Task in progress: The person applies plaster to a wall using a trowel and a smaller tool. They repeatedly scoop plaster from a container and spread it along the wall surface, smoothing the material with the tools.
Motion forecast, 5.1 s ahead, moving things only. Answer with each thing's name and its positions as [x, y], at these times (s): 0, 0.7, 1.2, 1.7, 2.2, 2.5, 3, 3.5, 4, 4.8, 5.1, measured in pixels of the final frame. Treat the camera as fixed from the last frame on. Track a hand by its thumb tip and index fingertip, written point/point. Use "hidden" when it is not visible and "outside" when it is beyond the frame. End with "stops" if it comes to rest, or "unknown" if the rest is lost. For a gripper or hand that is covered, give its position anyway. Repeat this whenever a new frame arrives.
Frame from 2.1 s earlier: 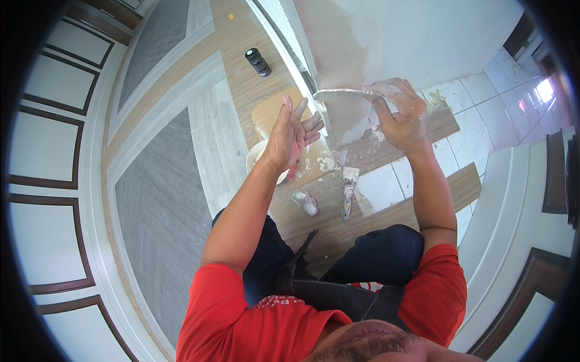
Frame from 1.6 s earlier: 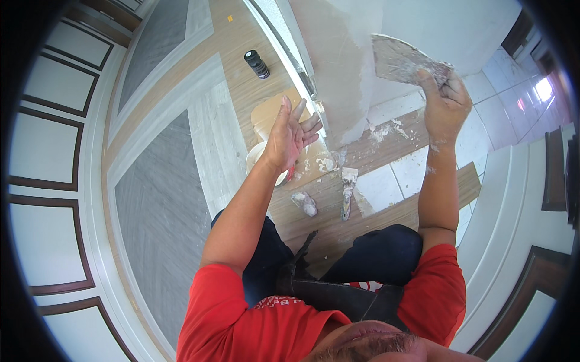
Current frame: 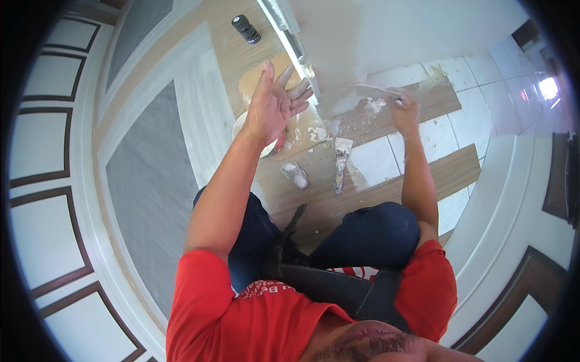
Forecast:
wide plaster-covered putty knife: [379, 89] [348, 113] [371, 94] [361, 99] [357, 112] [354, 102] [374, 84] [371, 99] [387, 85] [370, 84] [387, 78]
right hand: [384, 96]/[385, 90] [357, 127]/[348, 119] [384, 105]/[383, 99] [370, 102]/[372, 97] [370, 116]/[367, 111] [369, 114]/[363, 106] [395, 99]/[389, 90] [379, 103]/[380, 97] [391, 92]/[393, 87] [391, 97]/[384, 89] [399, 90]/[401, 81]

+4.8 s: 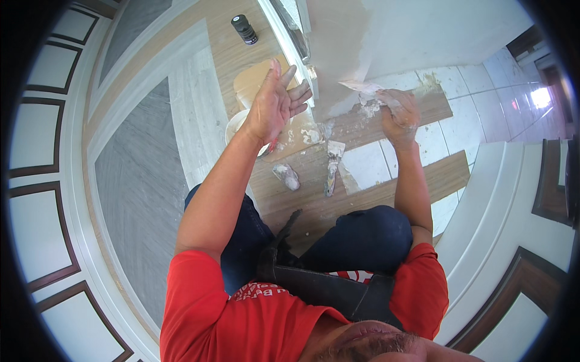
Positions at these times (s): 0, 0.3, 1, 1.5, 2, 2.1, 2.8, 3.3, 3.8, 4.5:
wide plaster-covered putty knife: [366, 89] [383, 83] [377, 94] [350, 100] [362, 59] [366, 48] [487, 40] [359, 111] [347, 96] [346, 114]
right hand: [386, 102]/[380, 93] [394, 95]/[397, 87] [388, 100]/[387, 94] [365, 115]/[355, 106] [392, 75]/[382, 66] [397, 64]/[387, 53] [496, 55]/[504, 53] [367, 114]/[368, 107] [354, 102]/[356, 97] [355, 128]/[349, 122]

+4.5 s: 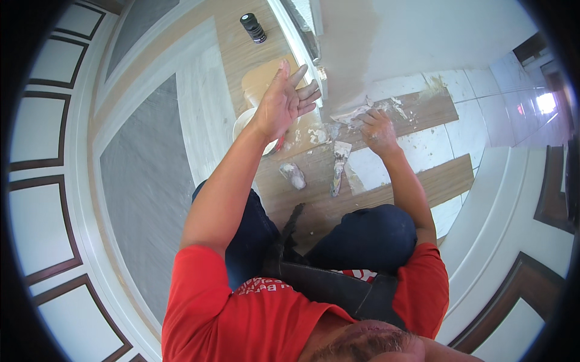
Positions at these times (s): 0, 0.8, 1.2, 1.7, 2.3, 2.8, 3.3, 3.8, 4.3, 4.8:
wide plaster-covered putty knife: [353, 115] [359, 98] [363, 81] [375, 57] outside [403, 91] [360, 122] [347, 111] [367, 97] [344, 118]
left hand: [279, 60]/[306, 71] [281, 58]/[309, 71] [284, 58]/[309, 71] [287, 59]/[311, 71] [282, 57]/[310, 69] [274, 61]/[303, 73] [285, 69]/[301, 71] [287, 73]/[303, 72] [291, 71]/[306, 73] [296, 69]/[311, 71]
right hand: [362, 129]/[356, 123] [375, 116]/[365, 104] [385, 99]/[374, 89] [404, 77]/[392, 61] [463, 20]/[471, 10] [416, 98]/[414, 85] [367, 128]/[369, 123] [354, 115]/[357, 110] [372, 103]/[375, 100] [354, 132]/[345, 123]

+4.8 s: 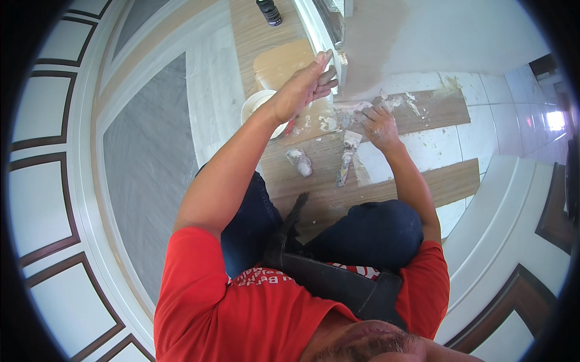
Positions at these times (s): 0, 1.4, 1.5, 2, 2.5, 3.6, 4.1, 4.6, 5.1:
wide plaster-covered putty knife: [357, 108] [359, 100] [369, 94] [360, 112] [372, 116] [364, 107] [358, 111] [363, 110] [364, 98]
right hand: [365, 124]/[358, 113] [374, 108]/[372, 103] [382, 105]/[381, 99] [372, 124]/[367, 113] [384, 126]/[379, 118] [369, 130]/[363, 117] [360, 130]/[350, 118] [368, 131]/[360, 120] [375, 119]/[366, 107]

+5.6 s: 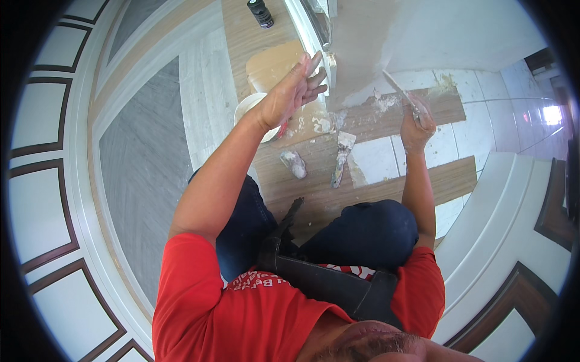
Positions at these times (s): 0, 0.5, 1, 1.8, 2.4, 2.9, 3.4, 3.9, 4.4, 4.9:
wide plaster-covered putty knife: [401, 91] [370, 92] [389, 101] [373, 80] [386, 96] [354, 91] [364, 108] [350, 108] [362, 98] [395, 83]
right hand: [401, 103]/[402, 95] [380, 97]/[379, 91] [395, 106]/[393, 99] [396, 98]/[382, 84] [391, 101]/[395, 95] [362, 96]/[366, 91] [374, 115]/[369, 108] [358, 123]/[351, 114] [373, 114]/[365, 101] [399, 96]/[401, 88]

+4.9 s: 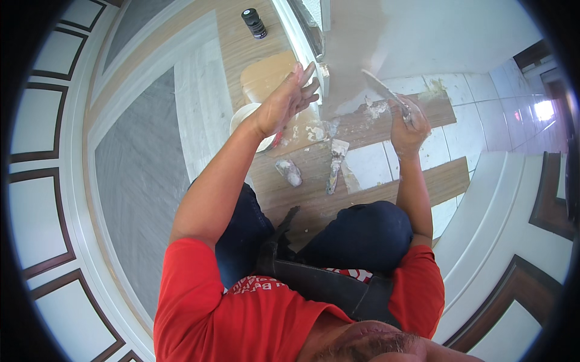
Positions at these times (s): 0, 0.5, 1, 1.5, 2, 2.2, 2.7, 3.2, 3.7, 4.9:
wide plaster-covered putty knife: [385, 91] [349, 99] [367, 104] [349, 104] [357, 94] [362, 87] [371, 89] [348, 106] [350, 95] [383, 96]
right hand: [390, 103]/[391, 95] [357, 105]/[359, 100] [378, 112]/[375, 105] [358, 124]/[351, 113] [370, 115]/[361, 100] [378, 105]/[368, 93] [390, 107]/[384, 98] [357, 117]/[360, 112] [356, 107]/[362, 105] [384, 105]/[389, 99]

